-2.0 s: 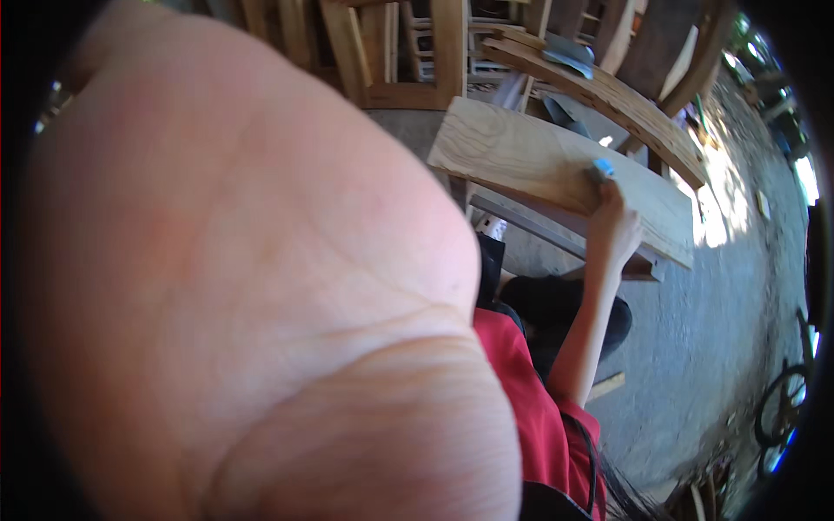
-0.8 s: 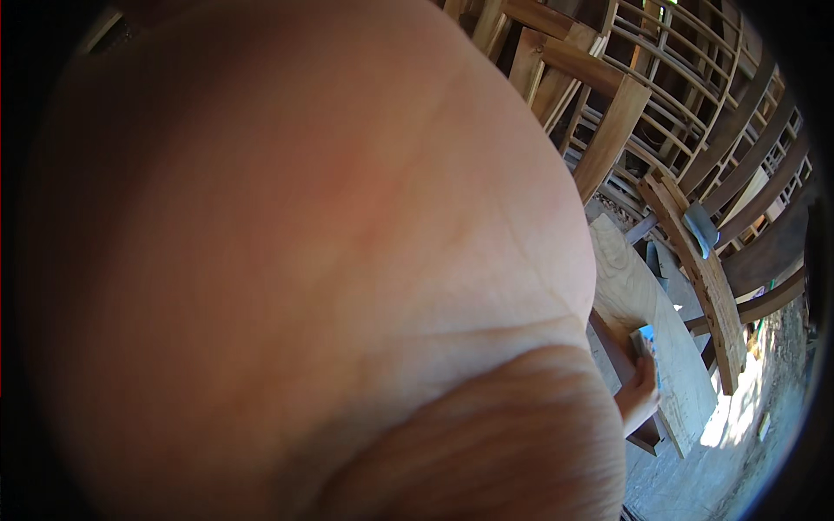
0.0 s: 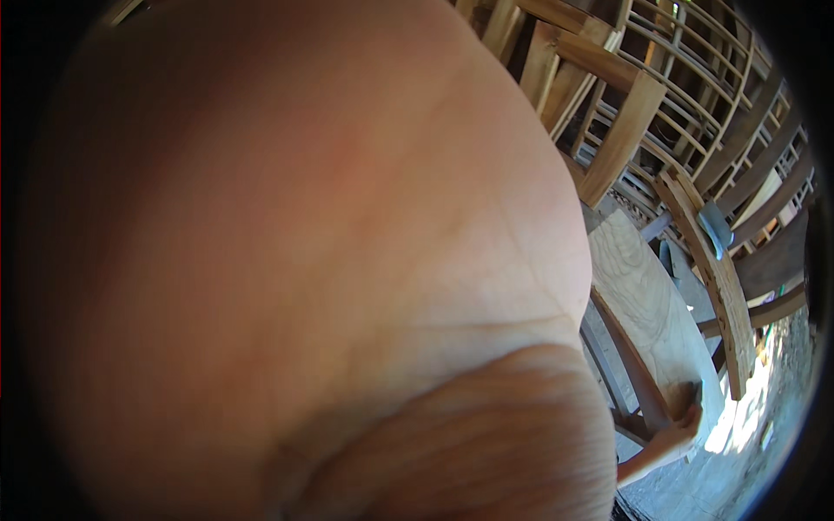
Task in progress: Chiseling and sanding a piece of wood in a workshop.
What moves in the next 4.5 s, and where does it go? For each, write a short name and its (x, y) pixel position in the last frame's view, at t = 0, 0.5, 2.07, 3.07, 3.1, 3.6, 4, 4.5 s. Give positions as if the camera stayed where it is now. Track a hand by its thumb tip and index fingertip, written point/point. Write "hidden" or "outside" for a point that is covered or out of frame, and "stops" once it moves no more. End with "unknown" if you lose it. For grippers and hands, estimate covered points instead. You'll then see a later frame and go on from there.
blue sanding block: (692, 396) (691, 386) (655, 351) (653, 351) (648, 352) (678, 363) (700, 390) (694, 389)
left hand: (153, 198)/(160, 88) (144, 205)/(161, 89) (616, 198)/(599, 173) (599, 225)/(595, 211) stops
right hand: (689, 404)/(692, 399) (686, 403)/(690, 395) (651, 363)/(659, 352) (641, 368)/(653, 346) (642, 370)/(653, 348) (670, 375)/(674, 365) (688, 401)/(692, 384) (682, 405)/(688, 387)

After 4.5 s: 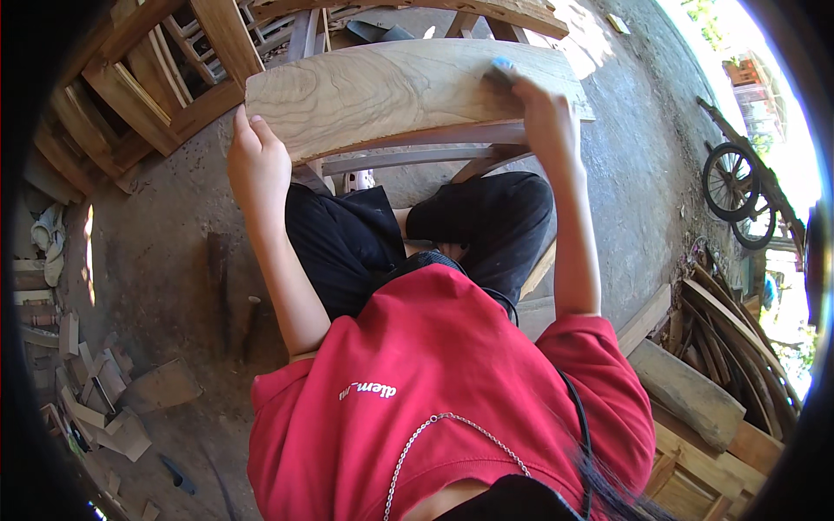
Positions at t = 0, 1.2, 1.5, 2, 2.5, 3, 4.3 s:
blue sanding block: (513, 76) (463, 60) (409, 116) (377, 109) (339, 97) (343, 73) (360, 122)
left hand: (254, 118)/(244, 106) (259, 106)/(253, 95) (261, 107)/(255, 96) (262, 106)/(257, 95) (264, 105)/(258, 93) stops
right hand: (522, 97)/(506, 79) (477, 79)/(461, 67) (425, 130)/(394, 110) (396, 122)/(361, 107) (360, 110)/(340, 102) (363, 88)/(345, 80) (379, 131)/(350, 117)

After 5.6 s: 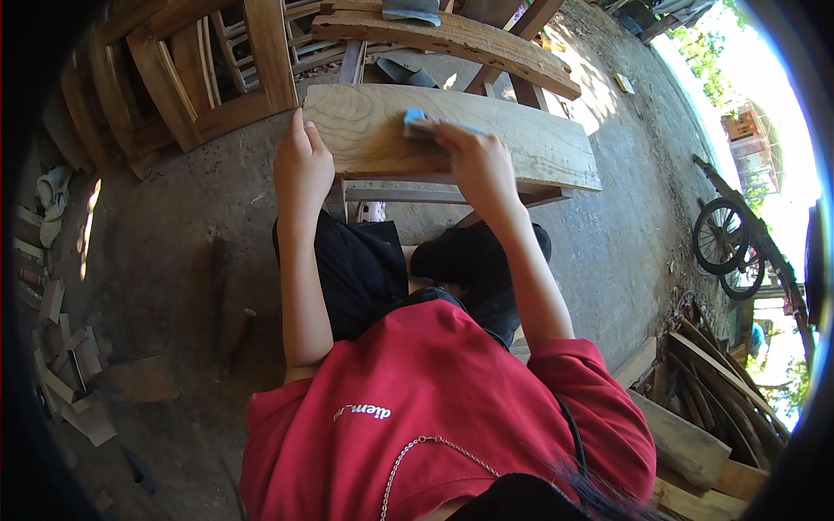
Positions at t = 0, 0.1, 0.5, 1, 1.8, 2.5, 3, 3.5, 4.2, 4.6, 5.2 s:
blue sanding block: (442, 128) (410, 113) (459, 144) (454, 159) (408, 151) (336, 103) (333, 94) (329, 89) (374, 126) (344, 88) (387, 120)
left hand: (309, 122)/(301, 110) (309, 122)/(303, 110) (307, 124)/(299, 110) (305, 127)/(298, 115) (400, 170)/(422, 144) (326, 120)/(346, 108) (322, 115)/(341, 103) (322, 99)/(338, 92) (372, 130)/(385, 116) (340, 97)/(352, 87) (390, 127)/(403, 117)
right hand: (444, 146)/(431, 133) (418, 135)/(405, 123) (456, 162)/(443, 147) (453, 173)/(436, 151) (522, 143)/(517, 133) (512, 142)/(507, 137) (504, 148)/(505, 141) stops

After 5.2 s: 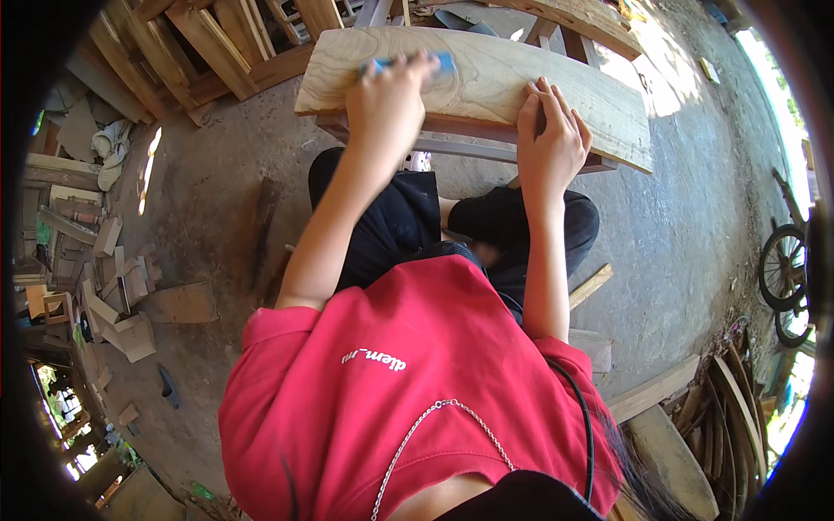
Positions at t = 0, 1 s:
blue sanding block: (407, 66) (411, 50)
left hand: (409, 74)/(426, 63) (414, 57)/(421, 55)

